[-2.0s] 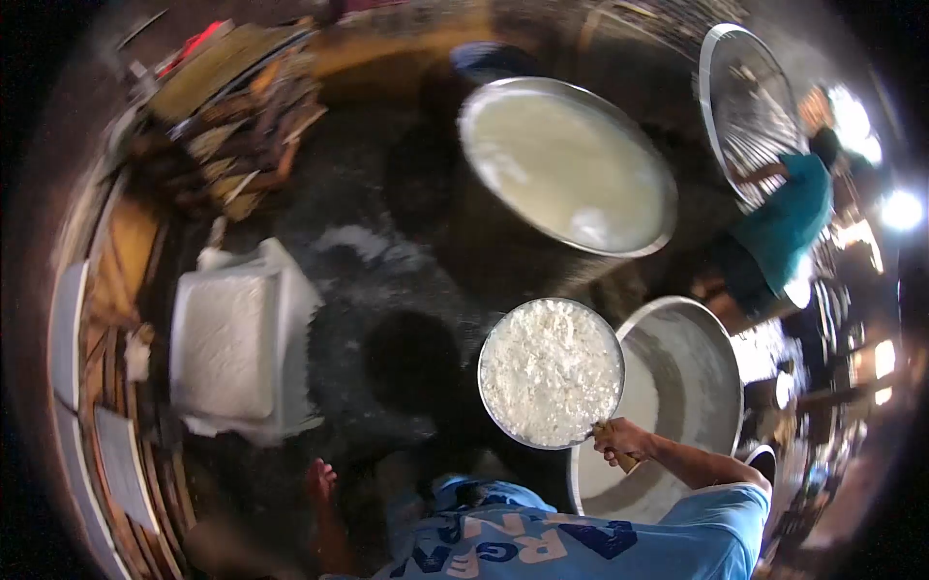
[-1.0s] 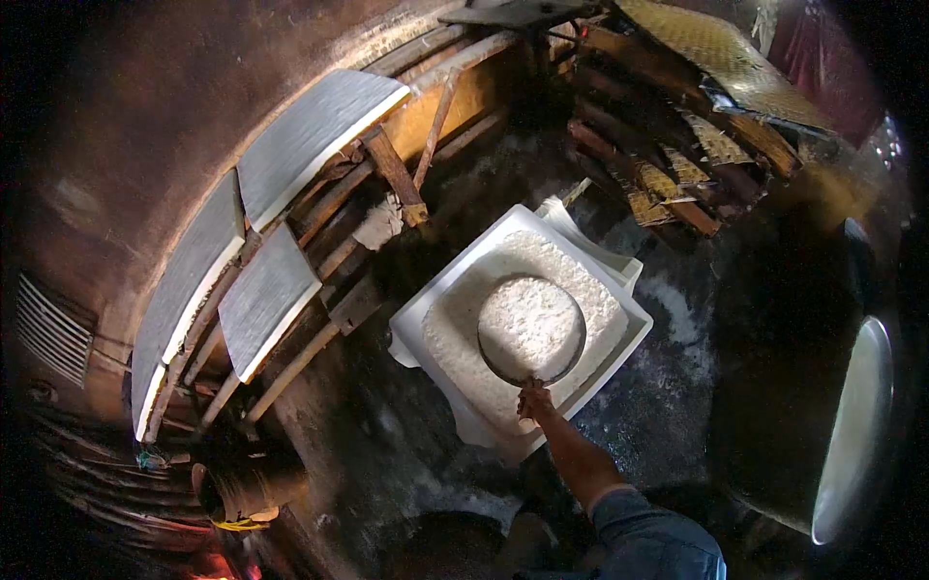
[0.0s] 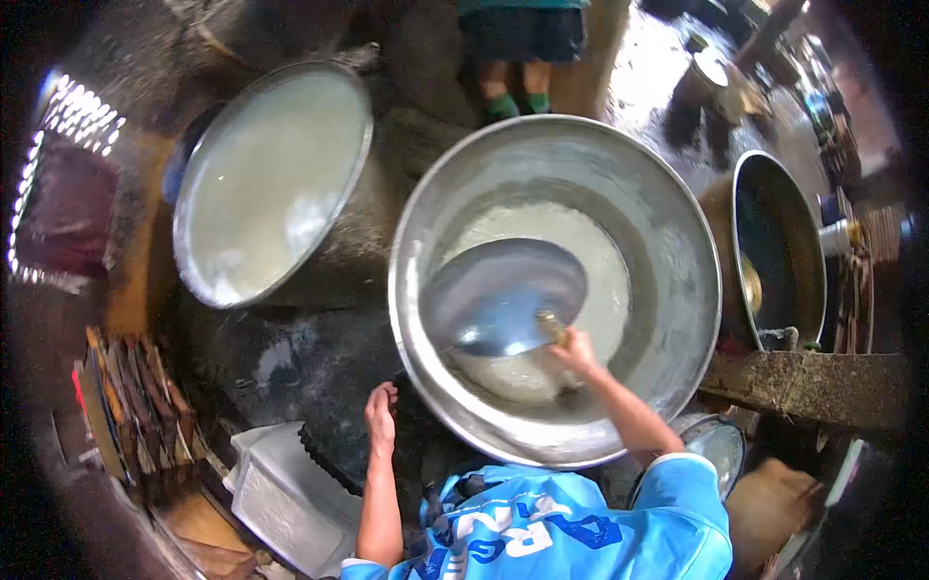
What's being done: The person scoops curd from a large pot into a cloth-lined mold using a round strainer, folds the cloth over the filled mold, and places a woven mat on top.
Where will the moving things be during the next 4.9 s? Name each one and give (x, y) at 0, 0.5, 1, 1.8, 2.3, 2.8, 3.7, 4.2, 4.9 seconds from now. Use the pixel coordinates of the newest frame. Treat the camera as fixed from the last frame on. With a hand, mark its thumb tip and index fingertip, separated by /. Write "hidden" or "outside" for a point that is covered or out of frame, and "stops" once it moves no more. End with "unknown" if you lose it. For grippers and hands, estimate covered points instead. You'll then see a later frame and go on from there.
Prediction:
round metal scoop with wooden handle: (504, 297) (587, 306) (555, 362) (491, 363) (305, 456) (278, 527) (183, 486) (523, 297) (596, 304)
left hand: (369, 395)/(381, 390) (396, 363)/(394, 368) (397, 368)/(392, 374) (332, 478)/(339, 467) outside/(378, 575) outside (359, 568)/(360, 561) (366, 379)/(380, 374) (383, 360)/(383, 360)
right hand: (547, 350)/(556, 340) (630, 317)/(632, 317) (600, 359)/(593, 354) (590, 396)/(599, 392) (353, 478)/(350, 473) (309, 538)/(310, 536) (225, 489)/(219, 473) (485, 366)/(485, 372) (567, 320)/(566, 324)

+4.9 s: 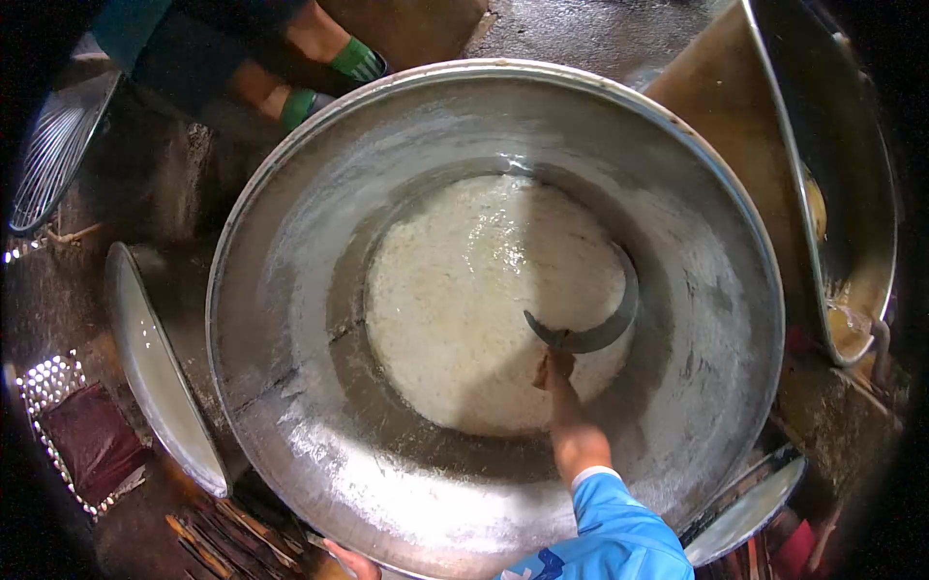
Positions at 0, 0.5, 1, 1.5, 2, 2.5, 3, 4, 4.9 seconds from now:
round metal scoop with wooden handle: (584, 302) (518, 306) (323, 575) (362, 579) outside outside outside (491, 259) (315, 572)
left hand: (324, 544)/(335, 523) (325, 541)/(341, 523) outside outside outside outside outside/(348, 579) (349, 547)/(343, 543) outside/(361, 574)
right hand: (548, 345)/(548, 350) (569, 385)/(568, 386) outside outside outside outside/(353, 577) outside (497, 316)/(500, 317) outside

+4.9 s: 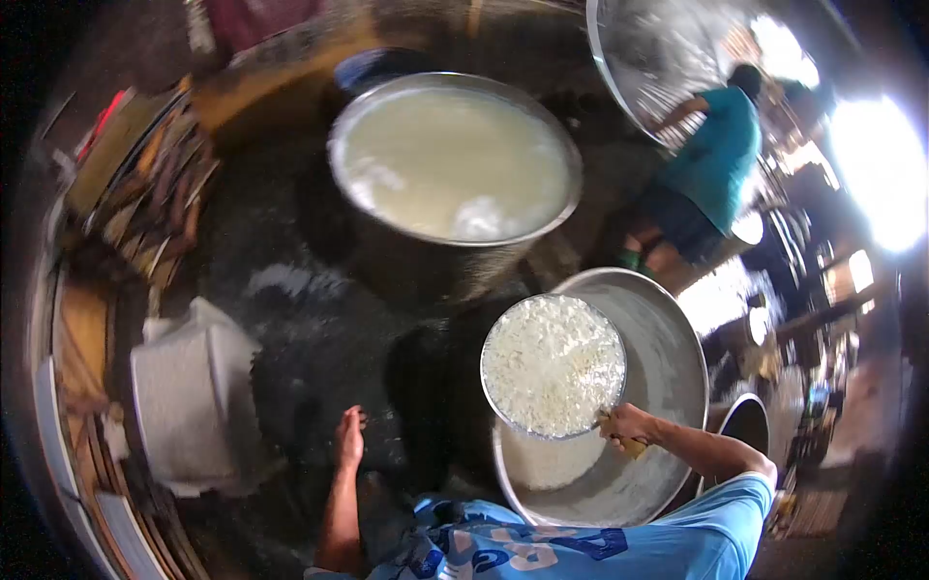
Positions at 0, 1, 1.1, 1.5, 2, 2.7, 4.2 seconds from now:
round metal scoop with wooden handle: (553, 365) (175, 413) (167, 415) (175, 410) (136, 308) (598, 387) (588, 385)
left hand: (352, 412)/(360, 408) outside outside (244, 576)/(261, 573) (222, 488)/(232, 481) (494, 365)/(486, 374) (410, 399)/(412, 393)
right hand: (602, 431)/(602, 429) (202, 434)/(204, 436) (192, 434)/(195, 436) (195, 416)/(202, 416) (196, 353)/(200, 327) (599, 430)/(604, 433) (636, 440)/(637, 440)

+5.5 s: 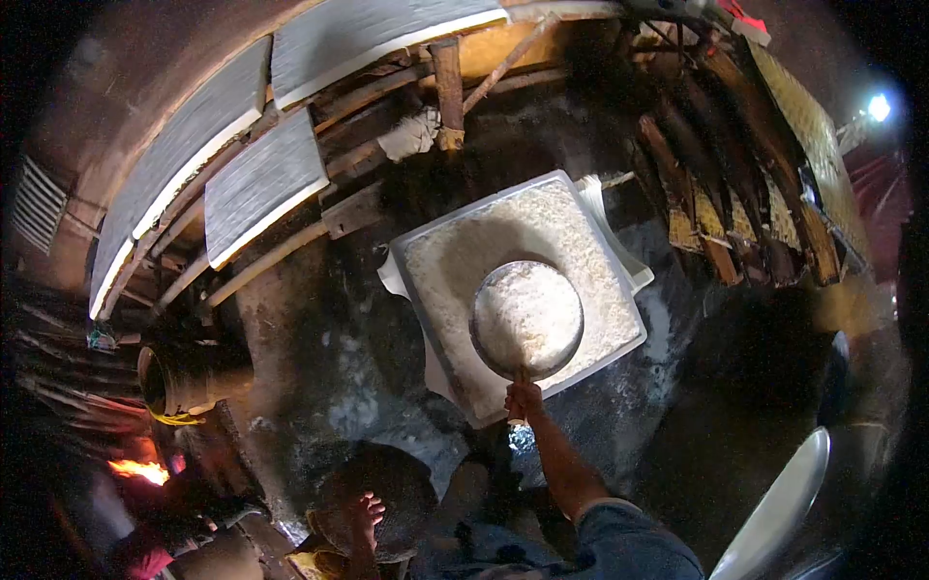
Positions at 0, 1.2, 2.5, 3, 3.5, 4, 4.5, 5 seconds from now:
round metal scoop with wooden handle: (527, 319) outside outside outside (608, 447) (544, 329) (617, 320) outside
left hand: (361, 498)/(371, 495) outside/(615, 579) outside outside (439, 477)/(436, 463) (389, 488)/(397, 486) (462, 451)/(467, 442) (543, 518)/(544, 512)
right hand: (513, 383)/(511, 388) outside outside outside (572, 511)/(573, 509) (543, 395)/(542, 398) (622, 365)/(625, 373) outside

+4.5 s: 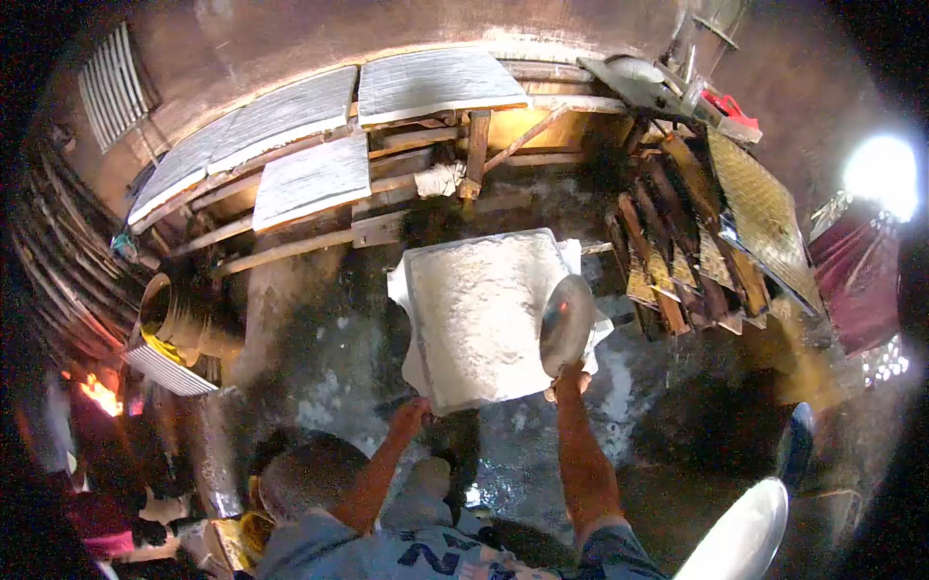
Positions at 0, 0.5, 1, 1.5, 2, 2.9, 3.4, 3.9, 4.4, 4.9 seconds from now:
round metal scoop with wooden handle: (566, 326) outside outside hidden hidden hidden hidden hidden hidden hidden
white lining cloth: (491, 319) (491, 319) (491, 319) (491, 319) (491, 319) (541, 304) (546, 276) (505, 285) (492, 307) (496, 308)
left hand: (422, 408)/(428, 405) (480, 493)/(483, 491) (523, 505)/(524, 505) (506, 426)/(509, 427) (541, 321)/(540, 323) (590, 258)/(588, 261) (553, 173)/(548, 170) (454, 212)/(454, 211) (407, 250)/(404, 250) (477, 376)/(471, 379)
right hand: (566, 363)/(569, 373) outside outside (588, 555)/(592, 548) (613, 375)/(616, 372) (650, 357)/(655, 360) (625, 354)/(630, 358) (541, 368)/(544, 374) (502, 377)/(502, 383) (505, 405)/(504, 408)

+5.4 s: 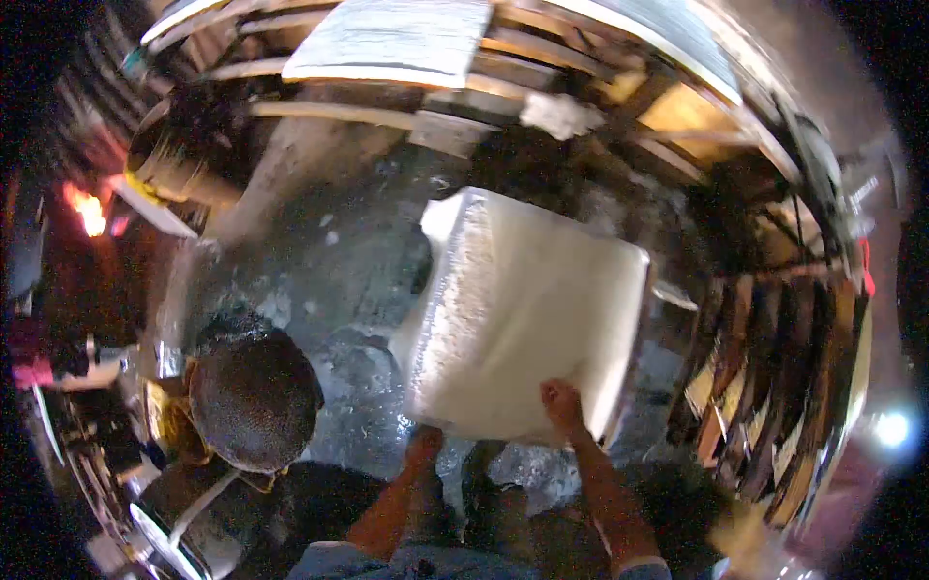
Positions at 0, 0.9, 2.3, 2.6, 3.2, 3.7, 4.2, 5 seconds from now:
white lining cloth: (520, 319) (441, 301) (541, 303) (548, 325) (558, 356) (633, 422) stops
woven bamboo mat: (849, 391) (849, 391) (849, 391) (849, 391) (849, 391) (849, 391) (835, 453) (561, 317)
left hand: (440, 437)/(434, 434) (379, 368)/(376, 358) (552, 450)/(545, 447) (534, 440)/(528, 439) (429, 459)/(422, 456) (726, 459)/(723, 445) (838, 497)/(838, 492) (449, 374)/(442, 364)
right hand: (542, 394)/(542, 391) (418, 237)/(419, 235) (594, 319)/(595, 308) (538, 462)/(541, 458) (569, 464)/(569, 465) (608, 491)/(603, 487) (747, 575)/(744, 567) (657, 410)/(661, 397)

